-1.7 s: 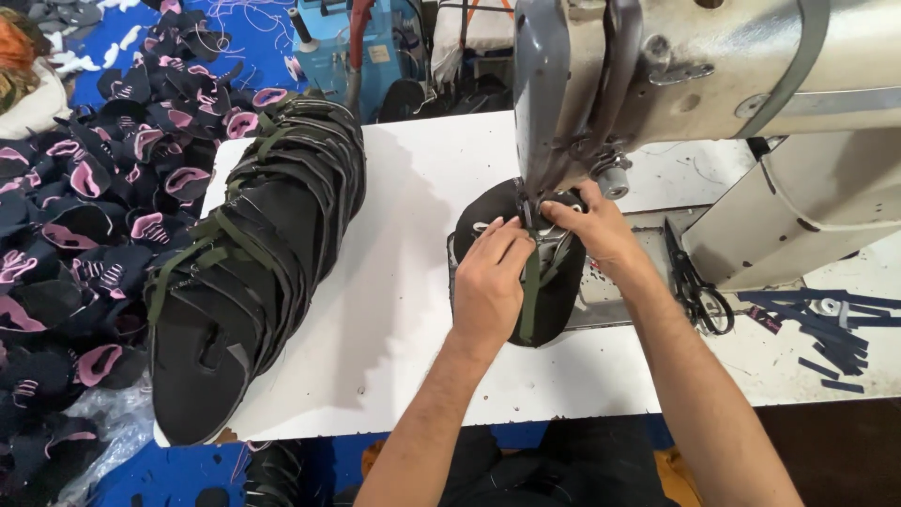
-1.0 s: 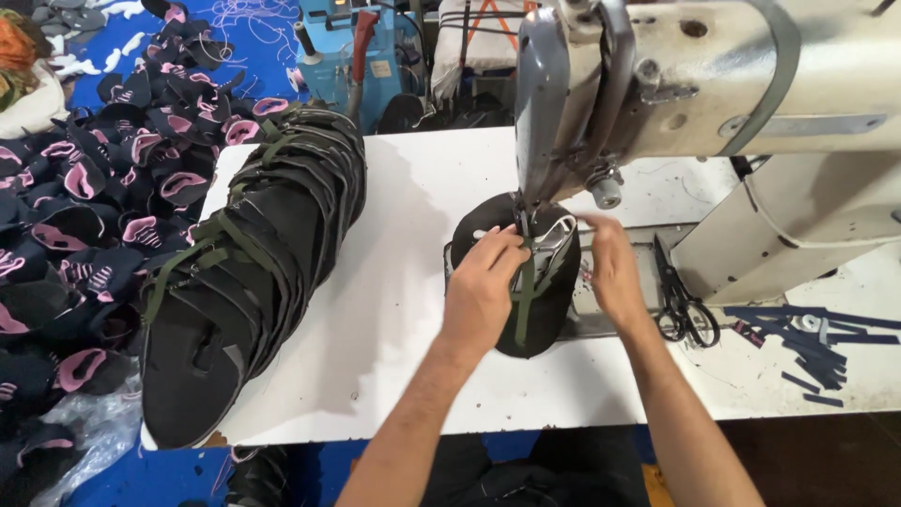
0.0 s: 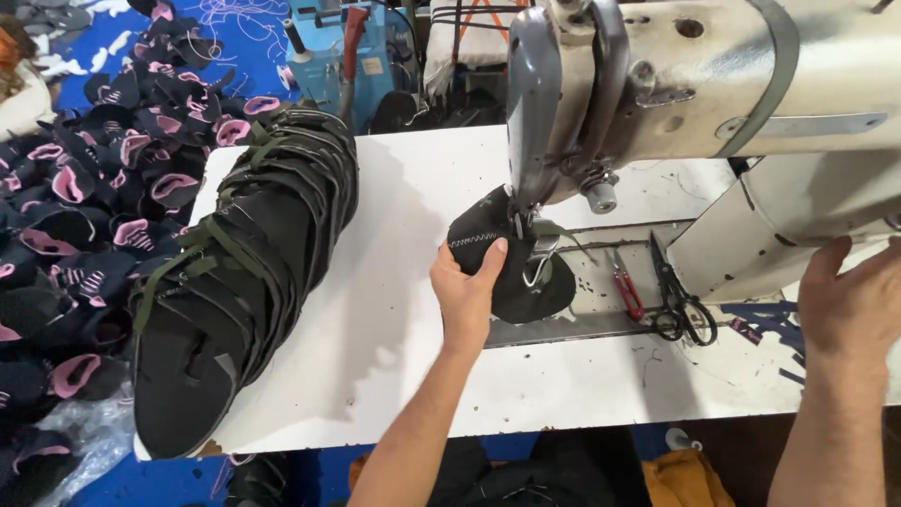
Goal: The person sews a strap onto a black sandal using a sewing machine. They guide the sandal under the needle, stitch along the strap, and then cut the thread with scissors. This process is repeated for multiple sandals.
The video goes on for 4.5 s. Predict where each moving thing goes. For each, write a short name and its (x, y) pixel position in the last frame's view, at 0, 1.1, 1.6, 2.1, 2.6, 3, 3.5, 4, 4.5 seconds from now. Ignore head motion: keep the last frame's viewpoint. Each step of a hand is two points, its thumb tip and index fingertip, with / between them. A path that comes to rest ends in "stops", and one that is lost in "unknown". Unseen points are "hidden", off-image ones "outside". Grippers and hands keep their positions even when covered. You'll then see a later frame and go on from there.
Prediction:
black sandal upper with green strap: (510, 261) (524, 268) (522, 256) (533, 229) (489, 216) (492, 227) (484, 259) (510, 241) (504, 241)
left hand: (501, 241)/(490, 229) (465, 286)/(466, 280) (496, 293)/(506, 265) (502, 262)/(506, 234) (507, 273)/(500, 234) (528, 285)/(505, 258) (502, 328)/(467, 302) (517, 266)/(527, 240) (505, 248)/(502, 244)
right hand: (841, 252)/(881, 238) (826, 249)/outside (560, 290)/(537, 263) (564, 275)/(543, 242) (620, 264)/(613, 224) (836, 242)/(883, 235) (804, 259)/(885, 221) (516, 309)/(534, 320) (533, 295)/(531, 294)

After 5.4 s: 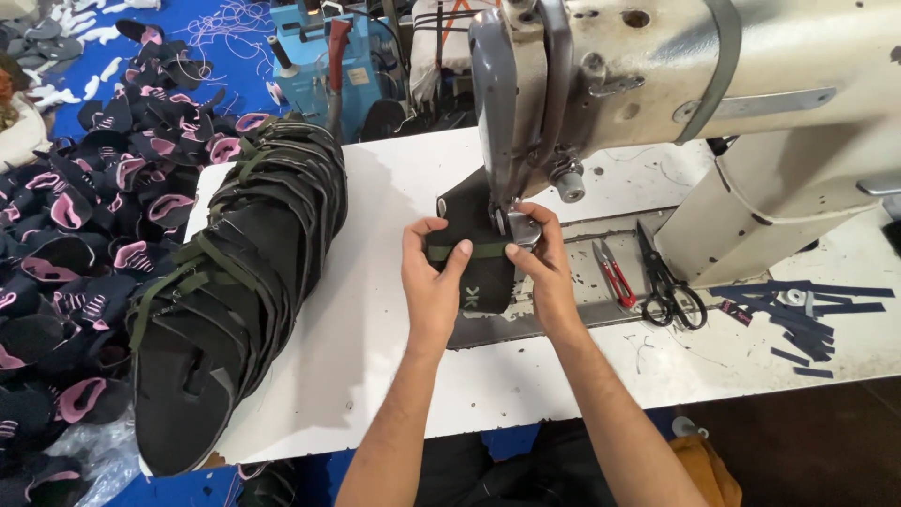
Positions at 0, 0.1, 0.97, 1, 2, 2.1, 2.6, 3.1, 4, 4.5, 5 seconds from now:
black sandal upper with green strap: (476, 242) (476, 244) (469, 226) (469, 227) (469, 237) (480, 257) (509, 268) (493, 264) (500, 261) (500, 274) (506, 280)
left hand: (468, 242)/(446, 225) (466, 240)/(444, 223) (458, 227)/(436, 217) (458, 227)/(436, 218) (475, 183)/(476, 152) (466, 216)/(466, 172) (487, 290)/(487, 248) (484, 285)/(493, 275) (486, 275)/(493, 268) (484, 266)/(493, 257) (482, 255)/(489, 248)
right hand: (509, 252)/(520, 207) (507, 250)/(520, 207) (791, 237)/(828, 193) (790, 239)/(827, 193) (493, 341)/(513, 303) (533, 319)/(553, 284) (516, 256)/(534, 229) (516, 250)/(528, 234) (517, 224)/(526, 213) (513, 211)/(514, 192) (767, 202)/(784, 169)

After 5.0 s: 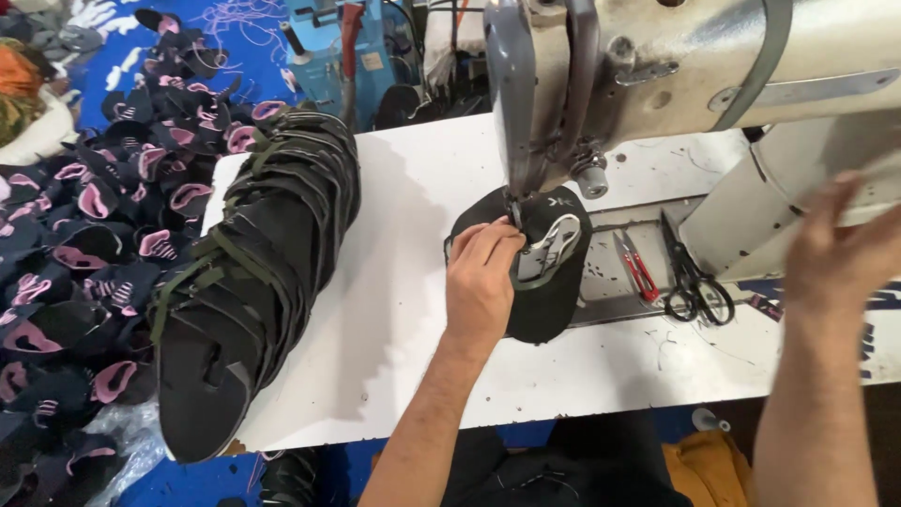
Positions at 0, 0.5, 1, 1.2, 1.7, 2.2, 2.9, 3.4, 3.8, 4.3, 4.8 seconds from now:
black sandal upper with green strap: (538, 270) (540, 271) (538, 267) (523, 265) (524, 252) (529, 251) (518, 242) (548, 235) (540, 230) (538, 212) (545, 197)
left hand: (512, 244)/(520, 237) (513, 247)/(525, 236) (489, 212)/(494, 205) (483, 213)/(484, 207) (505, 216)/(491, 210) (509, 217)/(489, 221) (450, 212)/(445, 202) (496, 248)/(502, 252) (516, 260)/(524, 255) (516, 238)/(522, 238) (513, 214)/(513, 221)
right hand: (825, 190)/(848, 153) (836, 251)/(865, 235) (760, 251)/(792, 221) (588, 254)/(584, 213) (546, 211)/(541, 195) (548, 198)/(547, 212) (544, 197)/(537, 202) (591, 173)/(587, 174) (572, 270)/(559, 248) (573, 245)/(556, 234) (798, 195)/(793, 156)

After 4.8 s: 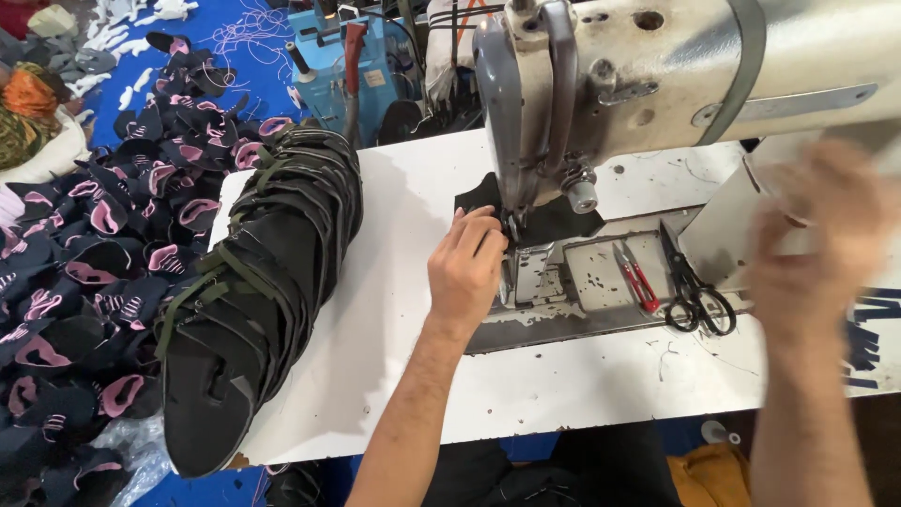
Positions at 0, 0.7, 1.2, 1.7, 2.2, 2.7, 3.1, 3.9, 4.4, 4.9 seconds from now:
black sandal upper with green strap: (529, 215) (481, 214) stops
black sandal upper with green strap: (210, 393) (210, 393) (174, 378) (420, 321) (405, 319) (427, 325) (452, 359) (519, 303) (527, 289) (533, 287)
left hand: (498, 233)/(497, 240) (330, 339)/(306, 331) (193, 385)/(210, 397) (480, 368)/(467, 338) (445, 353)/(434, 321) (455, 354)/(441, 335) (485, 400)/(457, 356) (520, 307)/(494, 260) (527, 278)/(496, 237) (525, 243)/(482, 197)
right hand: (773, 209)/(763, 172) (565, 326)/(553, 299) (293, 393)/(255, 364) (491, 356)/(500, 327) (506, 374)/(512, 364) (508, 397)/(513, 409) (534, 394)/(536, 372) (544, 272)/(560, 249) (553, 239)/(569, 219) (645, 272)/(648, 269)

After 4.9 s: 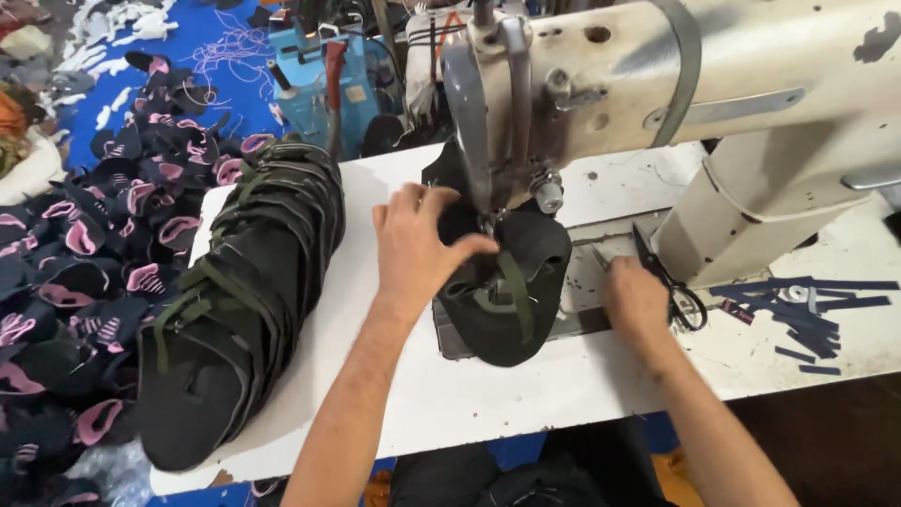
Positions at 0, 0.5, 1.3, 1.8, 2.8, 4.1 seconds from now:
black sandal upper with green strap: (448, 169) (455, 157) (398, 136) hidden hidden hidden
black sandal upper with green strap: (504, 284) (497, 279) (503, 298) (486, 289) (488, 290) (475, 298)
red thread snips: (602, 262) (590, 265) (535, 279) stops
left hand: (495, 242)/(455, 200) (488, 178)/(457, 155) (498, 258)/(502, 235) (466, 287)/(476, 282) (472, 278)/(479, 267) (469, 269)/(477, 260)
right hand: (615, 273)/(618, 270) (533, 201)/(536, 177) (546, 209)/(552, 211) (504, 245)/(517, 217) (509, 253)/(523, 209) (599, 279)/(605, 257)

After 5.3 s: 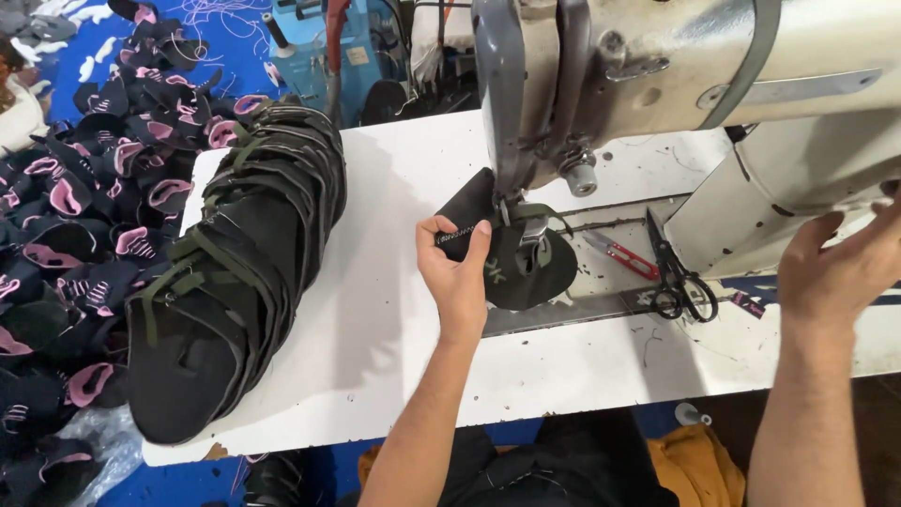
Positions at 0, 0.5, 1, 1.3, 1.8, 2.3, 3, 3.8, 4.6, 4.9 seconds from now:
black sandal upper with green strap: (510, 246) (509, 252) (509, 252) (517, 251) (515, 227) (508, 201) (469, 221) (480, 230) (480, 214) (478, 220)
left hand: (484, 224)/(456, 227) (450, 244)/(431, 226) (487, 288)/(486, 277) (497, 281)/(507, 246) (490, 254)/(496, 222) (490, 233)/(487, 198) (515, 288)/(478, 248) (479, 240)/(477, 234) (492, 233)/(482, 220) (477, 223)/(461, 205)
right hand: (832, 227)/(873, 188) (826, 234)/(856, 207) (803, 233)/outside (549, 298)/(543, 251) (546, 258)/(530, 222) (564, 260)/(532, 201) (813, 226)/(868, 205) (510, 287)/(515, 301) (520, 234)/(534, 194) (519, 232)/(532, 196)

